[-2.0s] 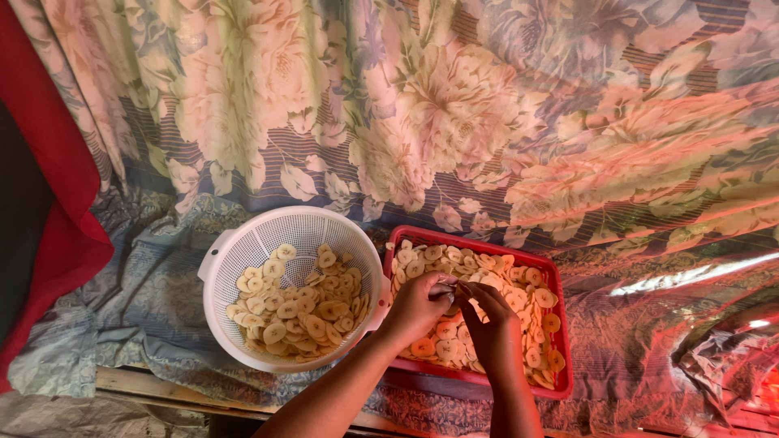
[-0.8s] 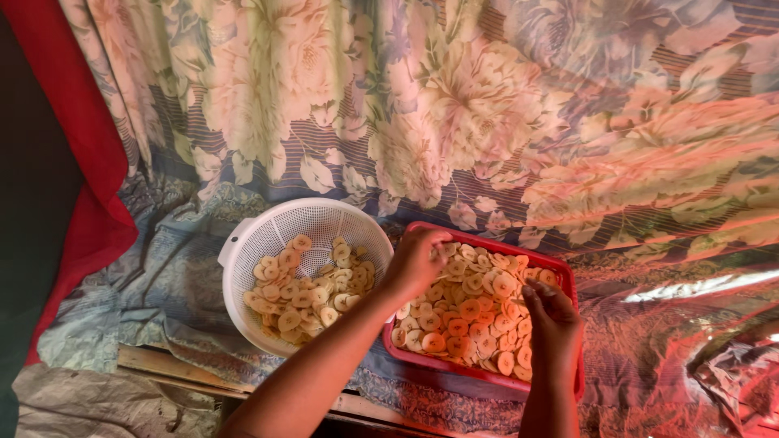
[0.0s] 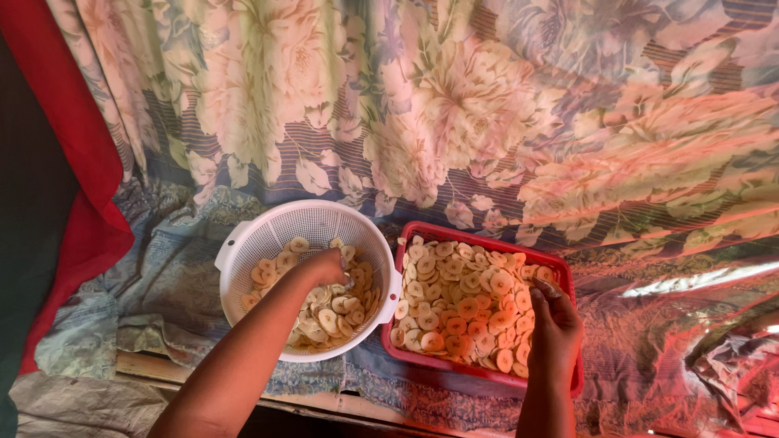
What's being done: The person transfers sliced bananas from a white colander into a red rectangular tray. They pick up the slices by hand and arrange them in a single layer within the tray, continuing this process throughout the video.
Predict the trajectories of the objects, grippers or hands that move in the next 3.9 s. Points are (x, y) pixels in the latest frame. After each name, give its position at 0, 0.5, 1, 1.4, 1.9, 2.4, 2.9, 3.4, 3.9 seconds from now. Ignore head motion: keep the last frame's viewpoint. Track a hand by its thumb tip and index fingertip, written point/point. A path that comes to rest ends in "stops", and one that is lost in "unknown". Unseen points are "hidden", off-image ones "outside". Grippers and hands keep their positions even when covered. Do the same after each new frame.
large handful of banana slices: hidden (340, 278) (338, 256) (345, 254) (361, 252) (364, 252) (359, 247) (360, 245) (378, 248)
left hand: (350, 285)/(343, 266) (343, 289)/(343, 269) (336, 257)/(339, 245) (334, 259)/(342, 247) (359, 258)/(368, 243) (355, 254)/(371, 242) (350, 251)/(362, 237) (352, 248)/(359, 234) (369, 254)/(373, 240)
right hand: (537, 292)/(539, 281) (521, 288)/(521, 278) (482, 286)/(478, 276) (389, 276)/(388, 254) (445, 268)/(441, 263) (523, 285)/(529, 271) (433, 212)/(424, 205) (393, 241)/(392, 229) (393, 271)/(395, 262)

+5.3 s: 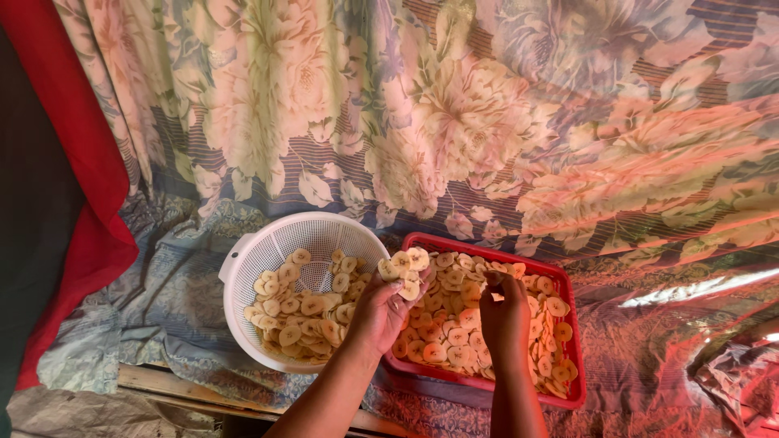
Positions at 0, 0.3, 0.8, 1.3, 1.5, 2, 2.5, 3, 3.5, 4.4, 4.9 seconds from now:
large handful of banana slices: (405, 269) (413, 270) (431, 286) (432, 290) (432, 289) (441, 293) (436, 293) (426, 286) (427, 293) (417, 276) (419, 272)
left hand: (400, 283)/(405, 256) (415, 294)/(417, 262) (425, 299)/(431, 276) (423, 298)/(431, 281) (424, 298)/(432, 278) (435, 302)/(437, 287) (434, 302)/(434, 287) (425, 292)/(427, 275) (424, 292)/(429, 282) (418, 283)/(418, 271) (420, 274)/(420, 262)
right hand: (482, 288)/(485, 279) (424, 302)/(432, 291) (434, 291)/(442, 268) (462, 279)/(464, 277) (471, 288)/(478, 279) (461, 275)/(458, 273) (445, 295)/(447, 278) (480, 278)/(481, 271) (442, 301)/(442, 282) (479, 274)/(475, 275) (472, 271)/(470, 267)

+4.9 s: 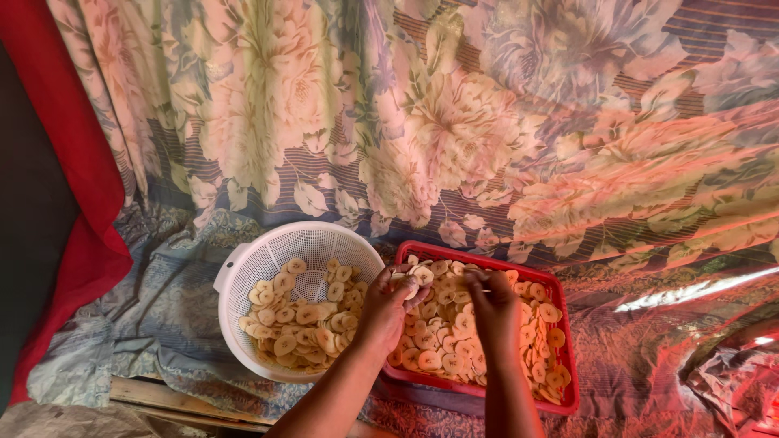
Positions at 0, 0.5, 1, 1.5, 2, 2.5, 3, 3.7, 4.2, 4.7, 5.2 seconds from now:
large handful of banana slices: (413, 279) (426, 279) (449, 290) (446, 292) (441, 287) (444, 285) (458, 290) (443, 287) (460, 294) (464, 291) hidden
left hand: (414, 281)/(414, 269) (432, 283)/(434, 272) (447, 293)/(450, 286) (446, 288)/(445, 289) (434, 277)/(453, 267) (436, 279)/(451, 265) (448, 282)/(466, 268) (442, 285)/(449, 274) (452, 291)/(452, 285) (465, 300)/(466, 285) (456, 302)/(466, 286)
right hand: (465, 277)/(463, 273) (468, 287)/(467, 281) (464, 293)/(462, 281) (518, 289)/(520, 287) (445, 301)/(452, 281) (484, 302)/(488, 296) (471, 297)/(468, 292) (531, 305)/(531, 294) (499, 295)/(494, 290) (480, 296)/(473, 295) (532, 293)/(532, 282)

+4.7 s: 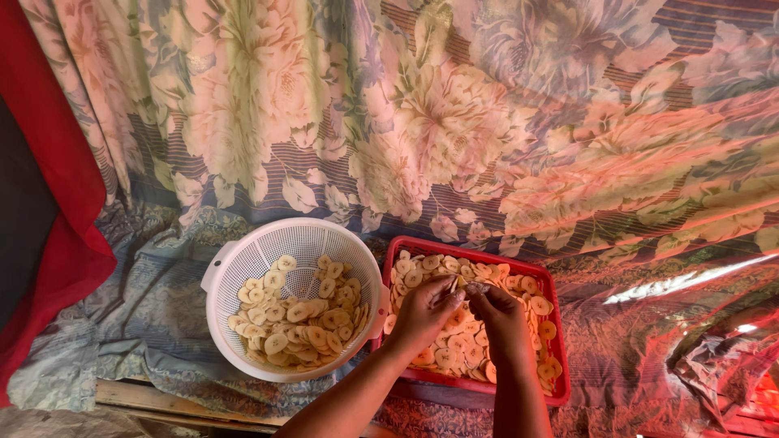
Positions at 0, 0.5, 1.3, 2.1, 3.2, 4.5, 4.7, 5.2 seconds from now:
small bunch of banana slices: hidden hidden hidden (388, 278) (406, 270) (401, 281) (404, 285) (425, 292)
left hand: (458, 294)/(459, 279) (449, 297)/(459, 281) (335, 283)/(330, 272) (381, 276)/(387, 259) (397, 289)/(397, 268) (392, 286)/(393, 268) (394, 283)/(394, 268) (419, 305)/(421, 283)
right hand: (473, 290)/(466, 289) (525, 286)/(524, 275) (416, 228)/(418, 222) (417, 278)/(418, 269) (412, 294)/(411, 276) (427, 285)/(423, 272) (447, 276)/(445, 271) (453, 275)/(448, 270)

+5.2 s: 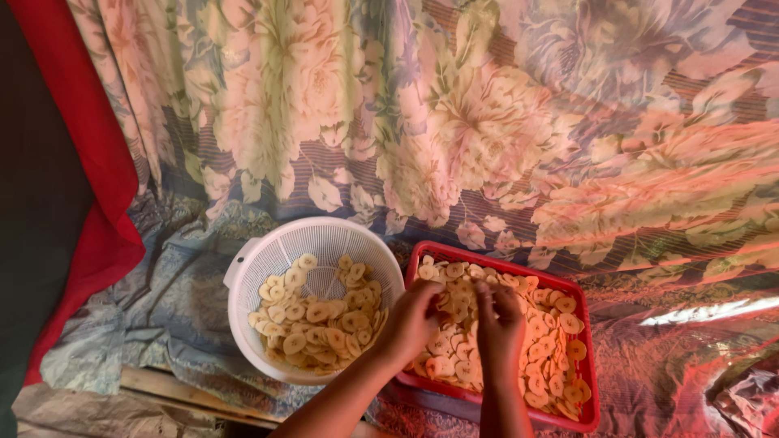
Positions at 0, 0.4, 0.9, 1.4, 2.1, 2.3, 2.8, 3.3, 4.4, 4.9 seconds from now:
handful of banana slices: hidden hidden (324, 306) (384, 280) (446, 288) (446, 291) (447, 298) (445, 290) (442, 287) (439, 287)
left hand: (440, 314)/(444, 291) (347, 304)/(359, 278) (315, 320)/(331, 302) (381, 269)/(389, 270) (431, 293)/(450, 277) (435, 295)/(452, 279) (444, 295)/(456, 290) (445, 303)/(456, 284) (439, 293)/(450, 280) (437, 292)/(450, 281)
right hand: (479, 286)/(474, 279) (509, 290)/(505, 288) (496, 293)/(495, 288) (429, 306)/(428, 289) (512, 298)/(509, 286) (512, 301)/(512, 290) (496, 300)/(492, 291) (455, 303)/(461, 293) (517, 296)/(514, 282) (578, 306)/(580, 297)

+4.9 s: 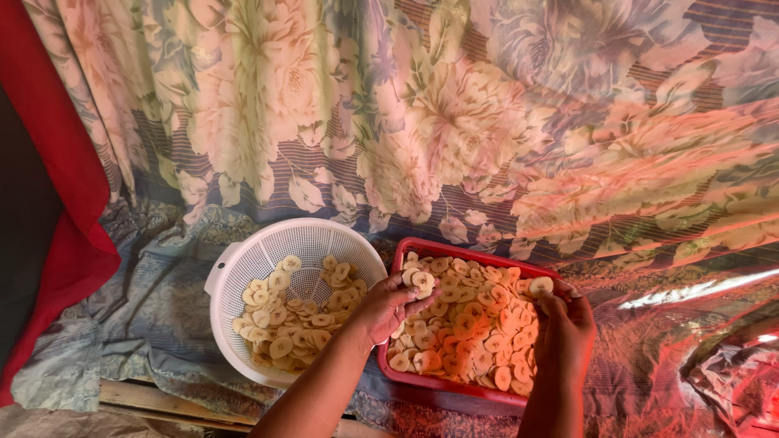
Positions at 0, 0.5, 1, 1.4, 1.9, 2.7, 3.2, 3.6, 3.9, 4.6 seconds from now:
handful of banana slices: (419, 283) (425, 286) (428, 291) (432, 288) (438, 296) (439, 303) (450, 291) hidden hidden hidden
left hand: (417, 288)/(429, 277) (417, 287)/(427, 281) (420, 287)/(428, 280) (426, 298)/(433, 289) (427, 295)/(431, 294) (429, 302)/(433, 292) (438, 289)/(442, 281) (440, 283)/(450, 264) (343, 260)/(347, 254) (344, 333)/(350, 305)
right hand: (552, 292)/(553, 283) (443, 300)/(448, 283) (506, 283)/(506, 281) (441, 305)/(438, 280) (453, 299)/(447, 285) (503, 285)/(500, 280) (470, 296)/(464, 287) (548, 282)/(551, 269) (549, 291)/(549, 279) (541, 291)/(539, 280)

